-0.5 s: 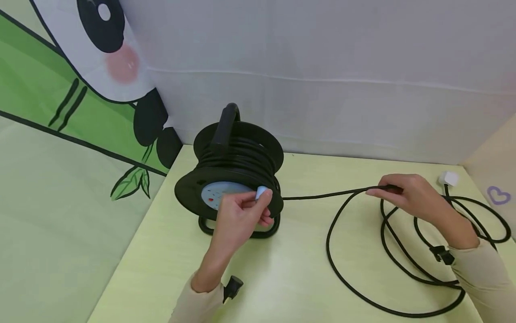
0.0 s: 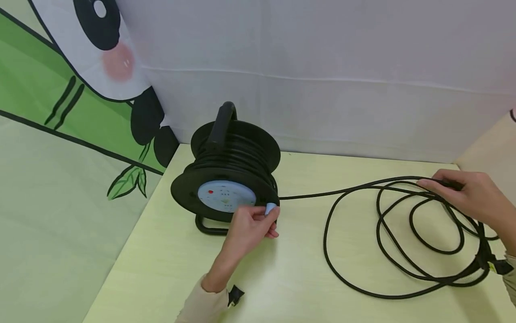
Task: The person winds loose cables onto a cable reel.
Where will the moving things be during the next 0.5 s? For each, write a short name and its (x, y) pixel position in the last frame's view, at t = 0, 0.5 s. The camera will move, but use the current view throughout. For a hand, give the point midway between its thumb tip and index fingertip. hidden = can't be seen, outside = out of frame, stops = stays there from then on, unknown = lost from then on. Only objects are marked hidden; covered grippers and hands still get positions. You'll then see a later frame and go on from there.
black cable with white plug: (395, 220) (413, 216)
left hand: (271, 217) (253, 229)
right hand: (417, 187) (459, 194)

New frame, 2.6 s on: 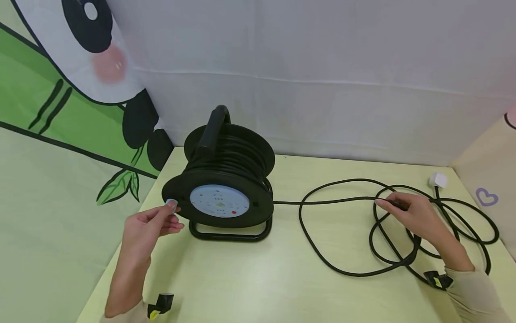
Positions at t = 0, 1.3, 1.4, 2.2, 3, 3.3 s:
black cable with white plug: (385, 217) (372, 226) (372, 227) (381, 226) (409, 219) (430, 218)
left hand: (171, 205) (214, 187) (217, 188) (237, 192) stops
right hand: (373, 206) (332, 204) (333, 205) (355, 213) (413, 205) (465, 196)

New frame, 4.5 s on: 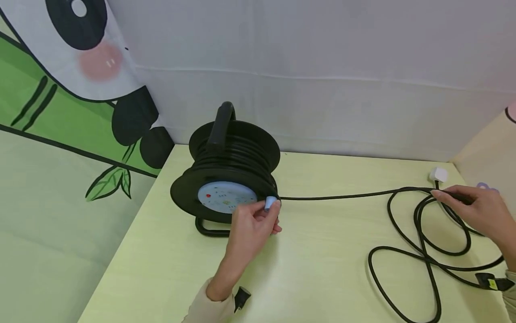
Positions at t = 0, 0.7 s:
left hand: (273, 211) (257, 227)
right hand: (429, 195) (397, 192)

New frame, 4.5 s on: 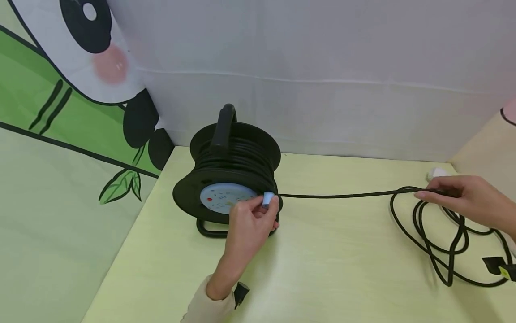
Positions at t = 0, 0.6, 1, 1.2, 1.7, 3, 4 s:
black cable with white plug: (421, 211) (420, 221) (431, 231) (426, 232) (424, 226) (418, 223) (416, 220)
left hand: (272, 204) (271, 226) (245, 236) (228, 234) (212, 225) (176, 197) (200, 180)
right hand: (417, 199) (426, 226) (449, 239) (437, 239) (422, 233) (402, 228) (365, 226)

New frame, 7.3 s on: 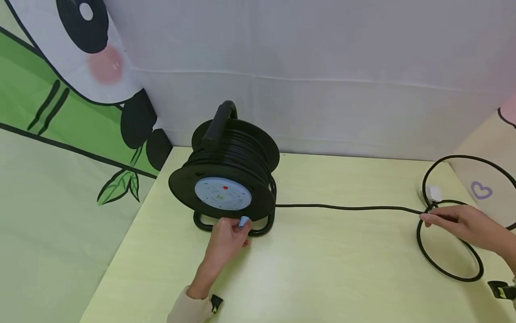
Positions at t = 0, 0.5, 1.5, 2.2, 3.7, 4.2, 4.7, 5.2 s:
black cable with white plug: (426, 212) (423, 202) (412, 189) (425, 191) (415, 188) (439, 192) (431, 203) (431, 204)
left hand: (243, 229) (226, 226) (186, 205) (172, 186) (248, 190) (269, 210) (252, 227) (232, 225)
right hand: (416, 218) (394, 205) (383, 195) (401, 197) (399, 192) (443, 187) (465, 208) (442, 211)

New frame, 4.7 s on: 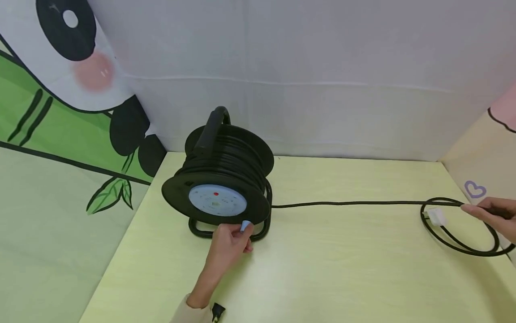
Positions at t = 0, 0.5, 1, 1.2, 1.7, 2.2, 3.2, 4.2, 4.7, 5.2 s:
black cable with white plug: (427, 205) (427, 205) (424, 201) (422, 201) (407, 206) (396, 211) (371, 215) (373, 209) (396, 192) (397, 191)
left hand: (246, 232) (225, 231) (209, 224) (201, 221) (176, 211) (167, 199) (196, 184) (248, 198) (266, 215) (250, 232)
right hand: (461, 209) (438, 213) (425, 207) (424, 207) (412, 214) (403, 217) (370, 221) (367, 216) (416, 199) (424, 196)

